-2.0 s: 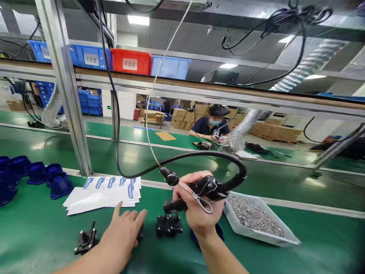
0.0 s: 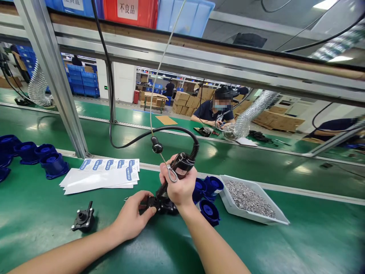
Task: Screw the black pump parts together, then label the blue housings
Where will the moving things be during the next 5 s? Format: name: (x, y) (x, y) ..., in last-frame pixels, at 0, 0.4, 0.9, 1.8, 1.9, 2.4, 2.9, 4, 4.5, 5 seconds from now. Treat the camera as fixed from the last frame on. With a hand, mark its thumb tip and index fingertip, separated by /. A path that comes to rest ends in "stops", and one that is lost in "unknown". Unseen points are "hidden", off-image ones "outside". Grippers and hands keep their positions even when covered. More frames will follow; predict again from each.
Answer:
black electric screwdriver: (173, 176) (173, 184) (166, 181) (166, 183) (166, 182) (177, 174) (169, 175) (184, 177) (176, 177) (186, 177)
left hand: (155, 207)/(156, 200) (157, 212)/(157, 200) (158, 209)/(158, 203) (158, 211)/(158, 202) (158, 210)/(158, 202) (159, 215)/(157, 206) (160, 215)/(157, 205) (155, 203)/(154, 196) (156, 204)/(154, 196) (159, 204)/(154, 196)
right hand: (161, 163)/(170, 165) (162, 169)/(171, 169) (153, 170)/(163, 168) (149, 176)/(160, 173) (151, 174)/(160, 174) (169, 159)/(177, 159) (156, 167)/(164, 166) (173, 164)/(182, 164) (158, 170)/(171, 168) unknown

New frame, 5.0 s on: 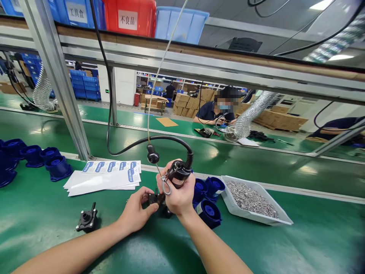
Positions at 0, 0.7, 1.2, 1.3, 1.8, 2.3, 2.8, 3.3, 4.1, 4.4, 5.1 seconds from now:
black electric screwdriver: (185, 177) (202, 177) (200, 181) (196, 180) (181, 176) (176, 177) (179, 178) (171, 182) (170, 184) (175, 180) (167, 174)
black pump assembly: (152, 200) (154, 182) stops
black pump assembly: (88, 220) (129, 216) (156, 214) (156, 212) (153, 208) (151, 207) (152, 210) (150, 209) (149, 210) (151, 209) (152, 206)
left hand: (160, 205)/(155, 197) (101, 232)/(124, 197) (151, 224)/(165, 194) (156, 220)/(161, 192) (157, 212)/(159, 204) (157, 213)/(158, 204) (159, 212)/(158, 203) (160, 213)/(160, 207) (161, 213)/(159, 207) (161, 215)/(160, 207) (164, 216)/(161, 206)

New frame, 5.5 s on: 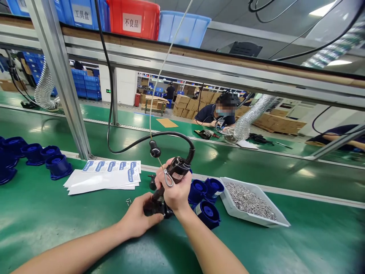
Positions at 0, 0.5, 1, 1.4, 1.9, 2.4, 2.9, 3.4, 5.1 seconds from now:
black electric screwdriver: (170, 179) (188, 183) (177, 182) (183, 178) (176, 181) (216, 165) (247, 152) (241, 177) (237, 179)
black pump assembly: (153, 182) (153, 182) (153, 182) (153, 182) (153, 182) (153, 182) (153, 182) (156, 175) hidden
black pump assembly: (152, 208) (153, 202) (154, 200) (154, 200) (156, 201) (157, 204) (163, 213) (167, 197) hidden
left hand: (164, 217)/(162, 206) (157, 205)/(157, 198) (157, 205)/(157, 198) (157, 205)/(156, 198) (159, 206)/(156, 198) (159, 206)/(156, 199) (156, 208)/(159, 181) (149, 192)/(163, 182) unknown
right hand: (157, 168)/(165, 173) (176, 169)/(185, 170) (166, 171)/(173, 170) (173, 167)/(182, 167) (164, 171)/(172, 172) unknown

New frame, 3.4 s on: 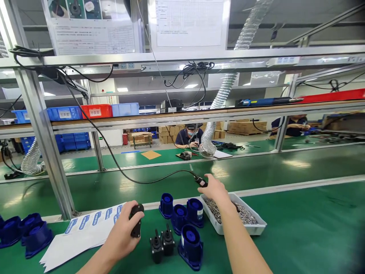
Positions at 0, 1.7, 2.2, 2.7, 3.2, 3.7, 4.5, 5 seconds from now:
black pump assembly: (137, 212) hidden hidden hidden (140, 221) (132, 176) (137, 166) (137, 166)
black pump assembly: (135, 228) hidden hidden hidden (141, 226) (138, 197) (134, 169) (134, 169)
black pump assembly: (157, 247) hidden hidden hidden (150, 222) (146, 189) (144, 164) (145, 163)
right hand: (202, 187)/(206, 175) (158, 222)/(153, 221) (160, 234)/(159, 232) (168, 248)/(156, 217) (164, 241)/(152, 227) (148, 224)/(147, 218) (146, 171)/(148, 167) (149, 169)/(151, 165)

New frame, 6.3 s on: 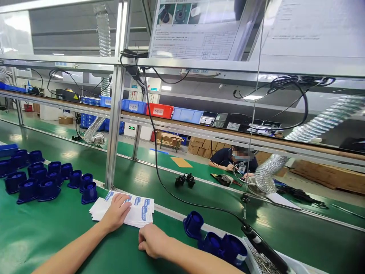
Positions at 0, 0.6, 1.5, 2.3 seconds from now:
left hand: (128, 206)/(132, 206) (127, 206)/(131, 206) (133, 213)/(137, 215) (130, 208)/(133, 210)
right hand: (141, 252)/(139, 249) (171, 256)/(161, 246) (167, 264)/(163, 250) (150, 249)/(147, 248)

